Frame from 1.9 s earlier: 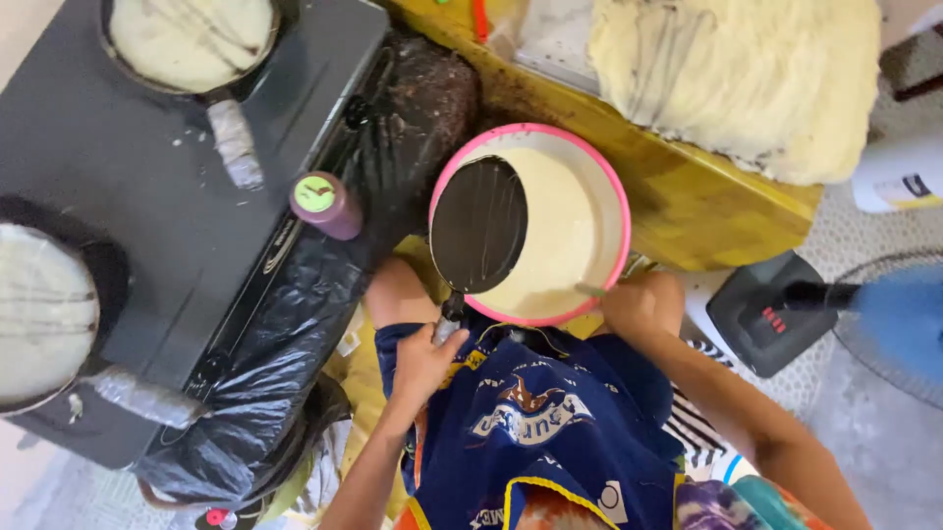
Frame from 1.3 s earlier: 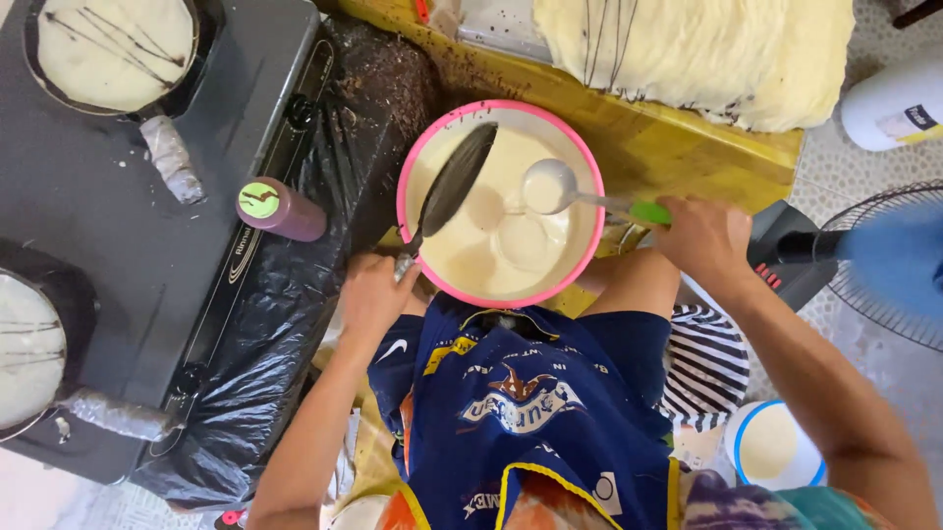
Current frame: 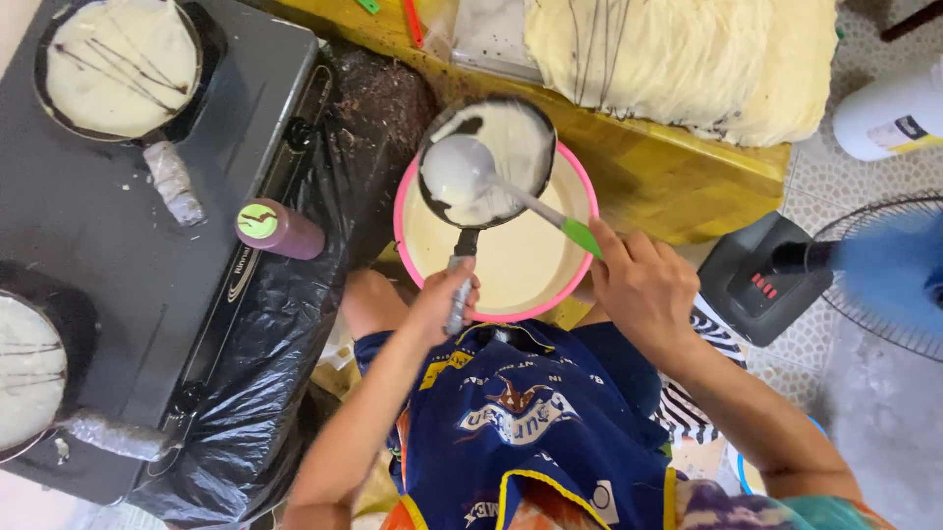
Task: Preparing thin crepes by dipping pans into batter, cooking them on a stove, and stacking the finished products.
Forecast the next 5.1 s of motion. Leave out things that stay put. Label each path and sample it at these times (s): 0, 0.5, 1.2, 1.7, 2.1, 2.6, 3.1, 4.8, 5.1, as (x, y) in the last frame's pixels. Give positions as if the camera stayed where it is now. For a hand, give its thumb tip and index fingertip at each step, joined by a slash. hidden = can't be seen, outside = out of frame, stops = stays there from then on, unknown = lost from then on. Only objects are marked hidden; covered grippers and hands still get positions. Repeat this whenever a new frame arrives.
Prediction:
black crepe pan with wrapped handle: (489, 165) (526, 206) (539, 192) (476, 178) (500, 185) (459, 181) (475, 196) (146, 121) (146, 121)
black crepe pan with wrapped handle: (121, 66) (121, 66) (121, 66) (121, 66) (121, 66) (121, 66) (137, 29) outside (291, 88)
ladle with green handle: (516, 196) (564, 193) (540, 194) (574, 239) (570, 277) (592, 309) stops
left hand: (468, 260)/(473, 284) (481, 296)/(467, 310) (511, 322)/(500, 330) (433, 282)/(398, 282) (421, 262)/(399, 272) (445, 278)/(419, 291) (396, 254)/(392, 265) (344, 306)/(347, 285) (450, 270)/(418, 244)
right hand: (603, 245)/(596, 220) (619, 260)/(623, 227) (625, 259)/(622, 229) (620, 285)/(627, 266) (597, 304)/(585, 289) (505, 297)/(496, 266) (165, 123)/(171, 160) (643, 41)/(644, 18) (434, 211)/(418, 257)

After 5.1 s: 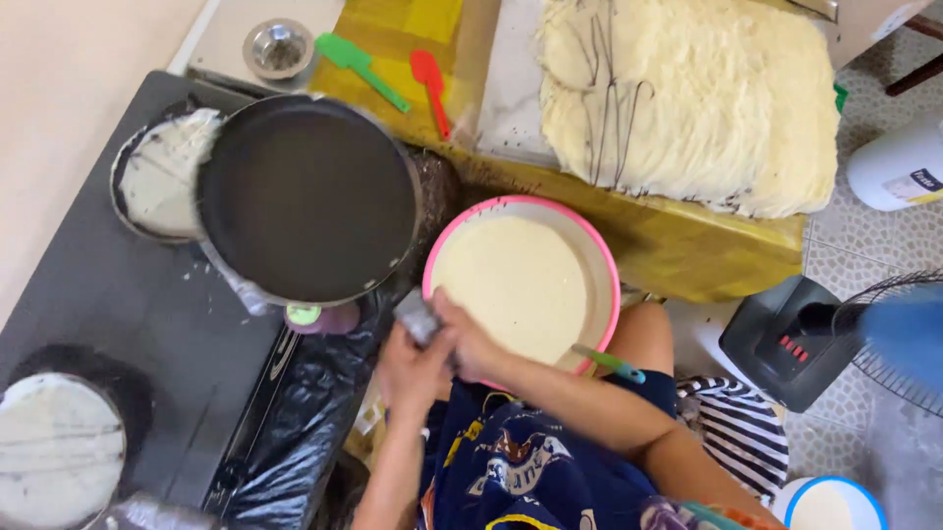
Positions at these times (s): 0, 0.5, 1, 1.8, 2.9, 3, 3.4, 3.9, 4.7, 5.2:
black crepe pan with wrapped handle: (308, 200) (207, 391) (465, 325) (431, 319) (483, 315) (480, 310) (468, 283) (445, 273) (518, 285) (527, 293)
ladle with green handle: (601, 359) (601, 359) (601, 359) (601, 359) (590, 322) (593, 304) (579, 302) (524, 286) (547, 294) (589, 274)
chocolate squeeze bottle with green cap: (323, 317) (311, 300) (549, 359) (528, 286) (319, 346) stops
left hand: (458, 337)/(427, 316) (331, 495)/(325, 501) (484, 440)/(473, 452) (452, 446)/(447, 464) (476, 411)/(455, 432) (467, 403)/(441, 419) (452, 359)/(427, 378) (439, 353)/(437, 378) (490, 350)/(489, 374) (495, 387)/(483, 402)
right hand: (434, 289)/(424, 331) (316, 333)/(316, 260) (549, 369)/(534, 317) (511, 292)/(537, 226) (629, 327)/(626, 328) (642, 313)/(639, 315) (670, 316)/(658, 295) (626, 303)/(599, 280) (627, 329)/(616, 300) (654, 332)/(655, 300)

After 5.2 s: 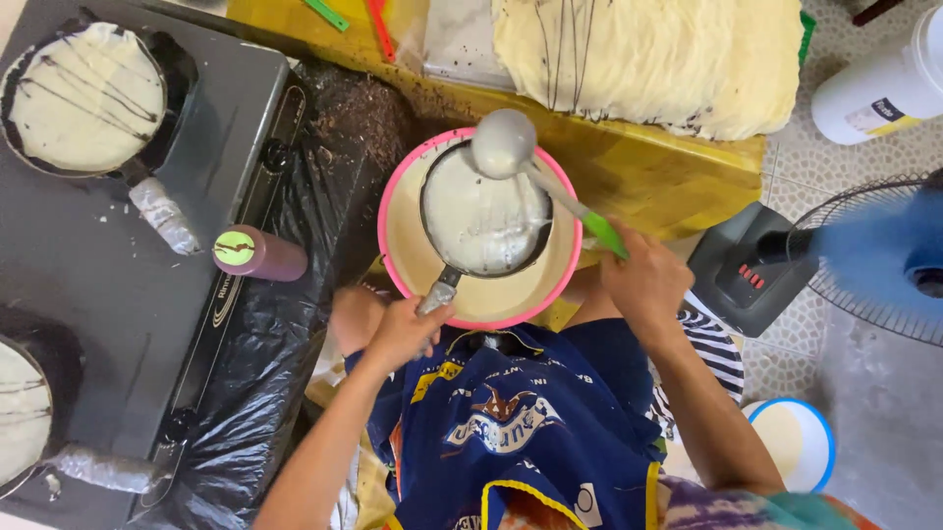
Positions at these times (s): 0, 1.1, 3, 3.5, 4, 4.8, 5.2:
black crepe pan with wrapped handle: (485, 209) (454, 203) outside stops
black crepe pan with wrapped handle: (22, 414) (22, 414) (362, 174) outside outside (92, 299) (190, 309)
ladle with green handle: (548, 184) (550, 271) hidden (550, 314) stops
chocolate squeeze bottle with green cap: (259, 253) (259, 253) (259, 253) (259, 253) (259, 253) (259, 253) (309, 206)
left hand: (451, 308)/(438, 324) (401, 285)/(370, 293) (95, 457)/(132, 441) unknown
right hand: (611, 253)/(614, 222) (588, 293)/(582, 278) (495, 279)/(449, 266) (647, 77)/(667, 14) (646, 11)/outside (305, 301)/(307, 278) (290, 213)/(322, 159)

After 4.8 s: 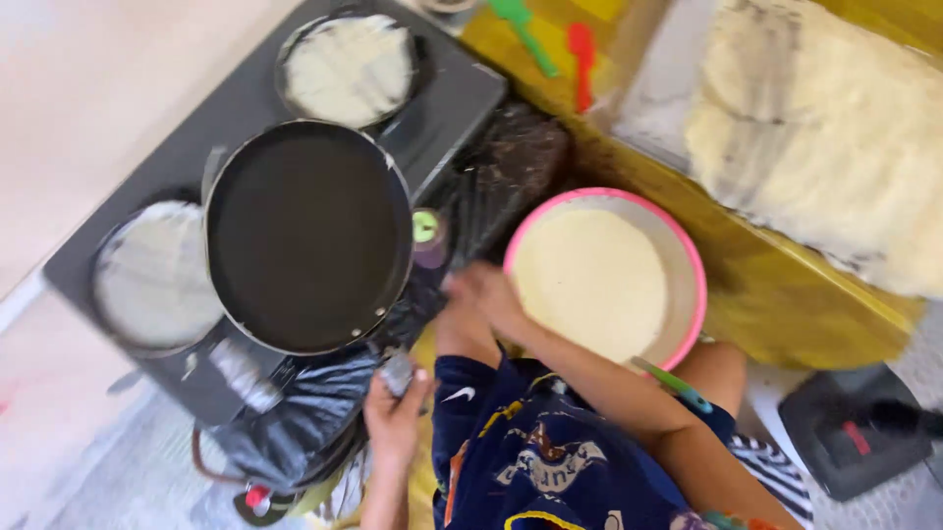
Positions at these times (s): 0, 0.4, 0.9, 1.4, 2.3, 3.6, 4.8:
black crepe pan with wrapped handle: (308, 237) (358, 274) (590, 315) (578, 293) (493, 274) (546, 239) (620, 297)
ladle with green handle: (669, 381) (669, 381) (669, 381) (669, 381) (638, 377) (649, 257) (655, 300)
chocolate squeeze bottle with green cap: (427, 238) (490, 228) (631, 301) (672, 299) (443, 234) stops
left hand: (429, 371)/(416, 366) (407, 407)/(407, 433) (549, 412)/(536, 431) (534, 397)/(524, 415) (474, 414)/(470, 404) (512, 311)/(505, 335) (563, 348)/(542, 364)
right hand: (446, 302)/(455, 284) (466, 227)/(508, 194) (637, 334)/(648, 287) (658, 322)/(692, 285) (648, 374)/(651, 366) (722, 323)/(712, 294) (703, 368)/(712, 339)

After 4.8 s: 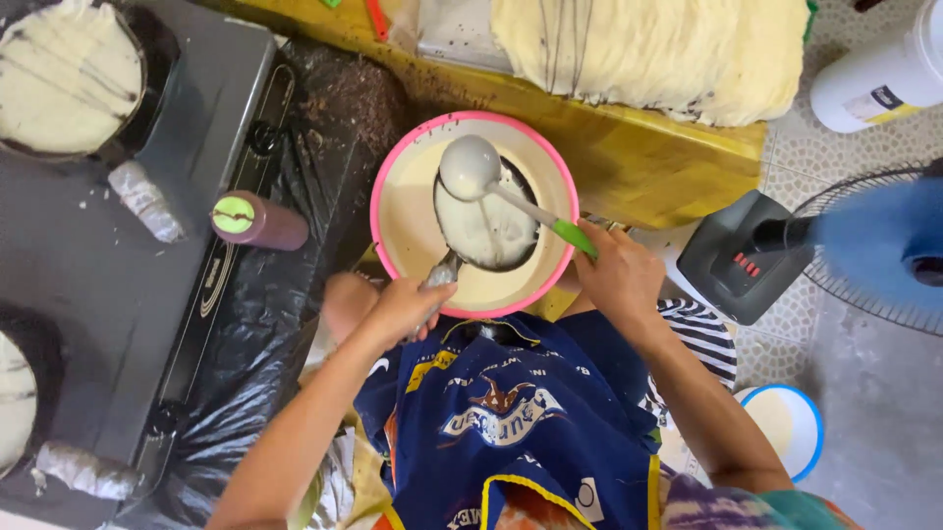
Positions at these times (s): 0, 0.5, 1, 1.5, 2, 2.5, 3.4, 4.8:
black crepe pan with wrapped handle: (68, 79) (68, 79) (68, 79) (68, 79) (68, 79) (68, 79) (419, 5) (121, 164)
black crepe pan with wrapped handle: (488, 212) (520, 200) (483, 180) (453, 192) (449, 186) (447, 211) outside (57, 176)
ladle with green handle: (520, 203) (554, 160) (555, 193) (548, 261) (558, 276) (577, 291) stops
left hand: (450, 285)/(436, 307) (487, 319)/(487, 334) (447, 293)/(445, 307) (385, 287)/(356, 300) (415, 284)/(387, 297) (427, 314)/(428, 315) (157, 166)/(192, 186) (375, 306)/(347, 288)
right hand: (583, 254)/(585, 224) (632, 231)/(617, 199) (617, 249)/(626, 221) (590, 290)/(579, 275) (575, 303)/(571, 278) (146, 223)/(206, 182) (526, 139)/(531, 169) (323, 262)/(317, 296)

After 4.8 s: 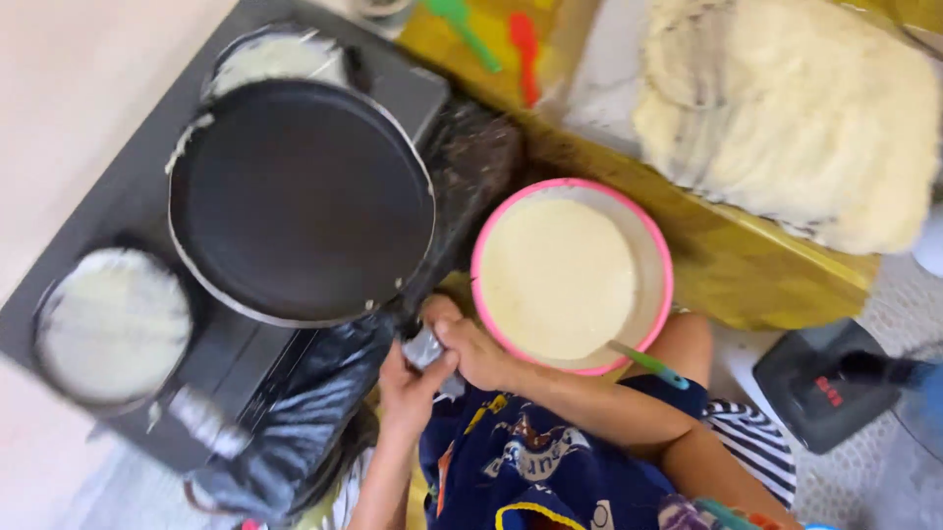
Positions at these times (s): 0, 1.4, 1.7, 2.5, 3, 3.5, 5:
black crepe pan with wrapped handle: (302, 202) (540, 312) (411, 288) (495, 294) (506, 281) (509, 260) (559, 284)
ladle with green handle: (644, 362) (644, 362) (644, 362) (614, 361) (641, 302) (578, 292) (650, 281)
chocolate squeeze bottle with green cap: hidden (625, 371) (537, 258) (360, 286) stops
left hand: (454, 354)/(430, 332) (517, 424)/(508, 419) (431, 438)/(428, 433) (480, 409)/(459, 416) (467, 362)/(438, 371) (473, 331)/(466, 352) (511, 376)/(497, 385)
right hand: (435, 307)/(419, 334) (609, 377)/(618, 324) (523, 281)/(547, 218) (640, 370)/(641, 356) (709, 319)/(710, 323) (656, 327)/(638, 302) (678, 348)/(685, 313)

